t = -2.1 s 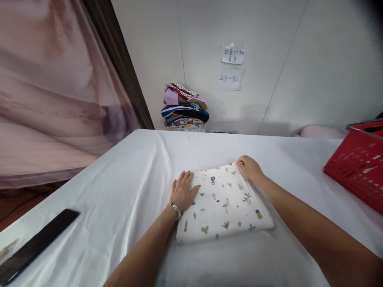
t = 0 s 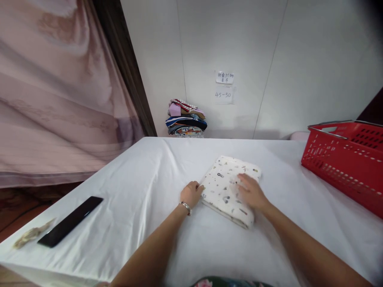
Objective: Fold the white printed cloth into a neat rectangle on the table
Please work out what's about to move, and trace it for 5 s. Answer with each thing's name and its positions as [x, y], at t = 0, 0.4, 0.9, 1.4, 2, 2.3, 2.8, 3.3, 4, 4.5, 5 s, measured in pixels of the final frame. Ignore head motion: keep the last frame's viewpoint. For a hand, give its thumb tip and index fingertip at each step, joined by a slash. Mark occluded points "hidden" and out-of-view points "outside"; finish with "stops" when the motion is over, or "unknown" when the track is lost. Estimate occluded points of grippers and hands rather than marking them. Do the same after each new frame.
right hand: [239, 186]/[236, 177] [227, 206]/[223, 196] [233, 183]/[229, 182] unknown

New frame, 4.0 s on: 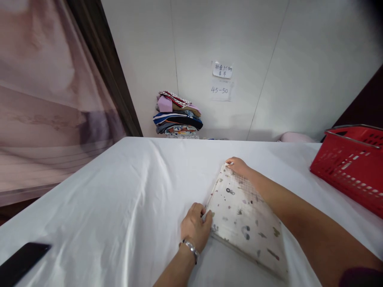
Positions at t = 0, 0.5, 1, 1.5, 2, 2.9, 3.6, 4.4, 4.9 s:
right hand: [228, 166]/[226, 165] [230, 167]/[228, 165] [230, 162]/[228, 161] [227, 164]/[226, 162] [228, 166]/[226, 162] [215, 184]/[214, 174] [212, 186]/[208, 177] [225, 163]/[225, 164] [224, 164]/[225, 165]

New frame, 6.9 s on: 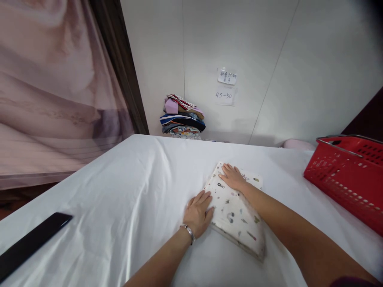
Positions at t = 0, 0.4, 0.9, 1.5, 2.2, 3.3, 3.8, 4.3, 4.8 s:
white printed cloth: [235, 203] [235, 203] [235, 201] [235, 199] [242, 201] [246, 200] stops
left hand: [212, 209]/[214, 198] [212, 209]/[214, 198] [212, 207]/[214, 198] [203, 203]/[205, 197] [214, 217]/[217, 216] [219, 177]/[213, 178] [218, 172]/[213, 173] [213, 170]/[212, 173] [214, 168]/[210, 170]
right hand: [220, 175]/[221, 167] [227, 176]/[228, 168] [234, 196]/[233, 186] [258, 241]/[246, 224] [253, 231]/[245, 220] [218, 235]/[218, 229] [217, 236]/[217, 234] [217, 238]/[215, 234] [216, 240]/[216, 235]

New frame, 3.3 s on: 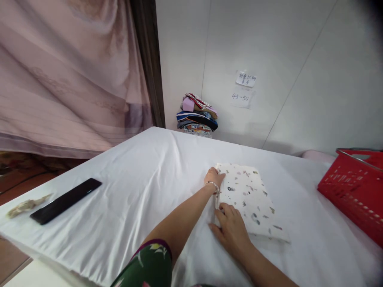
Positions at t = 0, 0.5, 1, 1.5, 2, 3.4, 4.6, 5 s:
left hand: [223, 174]/[218, 173] [223, 169]/[219, 169] [219, 166]/[218, 169] [220, 165]/[216, 166] [218, 165]/[215, 167] [222, 172]/[217, 175] [234, 186]/[229, 175] [235, 186]/[229, 175]
right hand: [214, 223]/[215, 218] [213, 224]/[213, 222] [213, 225]/[211, 221] [212, 226]/[212, 222] [215, 226]/[213, 225] [214, 227]/[212, 226] [214, 242]/[210, 235] [252, 212]/[251, 200]

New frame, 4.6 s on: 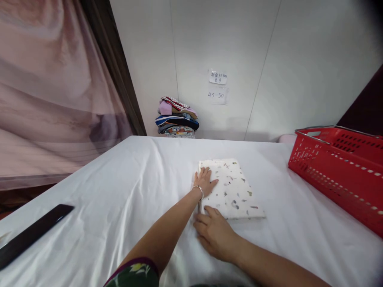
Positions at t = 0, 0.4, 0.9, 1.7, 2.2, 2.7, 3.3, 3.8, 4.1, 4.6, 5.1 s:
white printed cloth: [227, 187] [224, 189] [226, 190] [228, 194] [228, 195] [228, 194] [227, 190] [238, 187] [240, 186] stops
right hand: [200, 237]/[196, 231] [234, 201]/[233, 189] [225, 172]/[226, 163] [212, 164]/[211, 161] [202, 165]/[200, 164] [220, 162]/[221, 160] [249, 201]/[251, 187] [265, 192]/[261, 186] [260, 227]/[254, 214] [259, 226]/[251, 215] [253, 219]/[249, 213]

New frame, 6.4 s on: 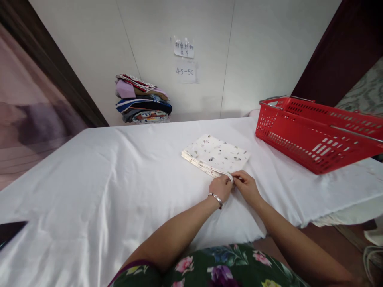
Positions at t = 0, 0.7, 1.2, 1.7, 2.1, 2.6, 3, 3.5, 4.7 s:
white printed cloth: [216, 156] [214, 158] [215, 157] [214, 158] [217, 158] [218, 157] [219, 156] [220, 156] [214, 167]
left hand: [229, 182]/[232, 182] [229, 184]/[231, 184] [227, 185]/[231, 187] [227, 180]/[228, 181] [189, 156]/[189, 156] [187, 152]/[185, 153] [184, 152]/[182, 155] [192, 148]/[189, 145] [204, 169]/[199, 160]
right hand: [235, 178]/[231, 177] [244, 165]/[241, 162] [245, 150]/[245, 154] [235, 155]/[233, 150] [213, 180]/[209, 169] [212, 184]/[207, 170] [213, 185]/[207, 170] [221, 181]/[207, 171] [225, 166]/[223, 158]

